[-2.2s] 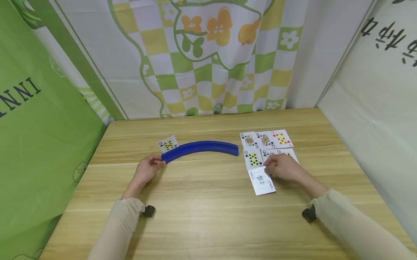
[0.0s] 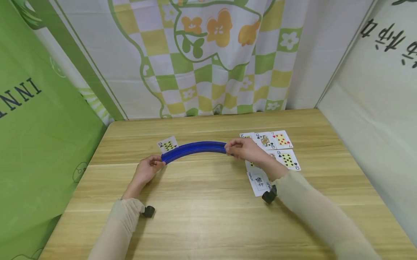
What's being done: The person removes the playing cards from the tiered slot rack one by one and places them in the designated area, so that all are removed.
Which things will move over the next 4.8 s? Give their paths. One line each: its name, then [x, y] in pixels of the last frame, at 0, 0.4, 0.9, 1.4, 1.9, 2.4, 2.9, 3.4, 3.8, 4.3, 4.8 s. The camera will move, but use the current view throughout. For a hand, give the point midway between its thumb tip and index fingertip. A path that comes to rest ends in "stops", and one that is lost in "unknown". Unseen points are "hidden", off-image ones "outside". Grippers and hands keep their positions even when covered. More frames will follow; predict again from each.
nine of clubs playing card: [169, 146] [169, 146] [169, 146] [169, 146] [169, 146] [169, 146] [169, 146] [169, 147] [169, 146] [171, 145] [177, 146]
right hand: [229, 148] [219, 145] [210, 143] [202, 143] [196, 142] [189, 142] [182, 140] [178, 138] [177, 137] [179, 133] [185, 134]

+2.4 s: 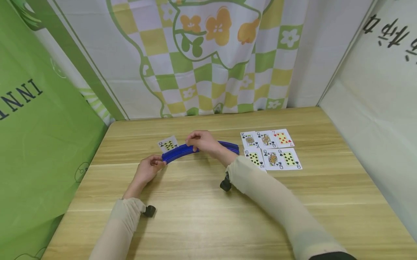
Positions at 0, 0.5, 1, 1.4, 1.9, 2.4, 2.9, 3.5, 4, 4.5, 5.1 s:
nine of clubs playing card: [169, 146] [169, 146] [169, 146] [170, 145] [172, 144] [178, 146] [187, 146] [198, 146] [206, 145] [214, 147] [225, 149]
right hand: [189, 141] [182, 139] [178, 138] [177, 137] [179, 133] [185, 134] [194, 134] [205, 133] [213, 133] [221, 134] [233, 136]

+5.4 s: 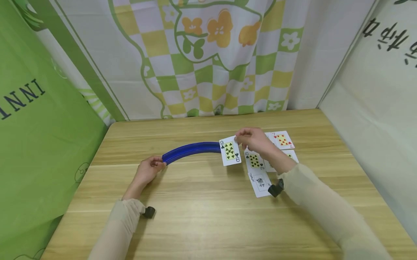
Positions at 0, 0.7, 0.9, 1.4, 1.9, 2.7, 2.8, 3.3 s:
nine of clubs playing card: [230, 151] [244, 154] [249, 155] [258, 159] [264, 164] [273, 169] [274, 171] hidden
right hand: [238, 138] [252, 141] [256, 143] [265, 146] [270, 149] [278, 156] [279, 157] unknown

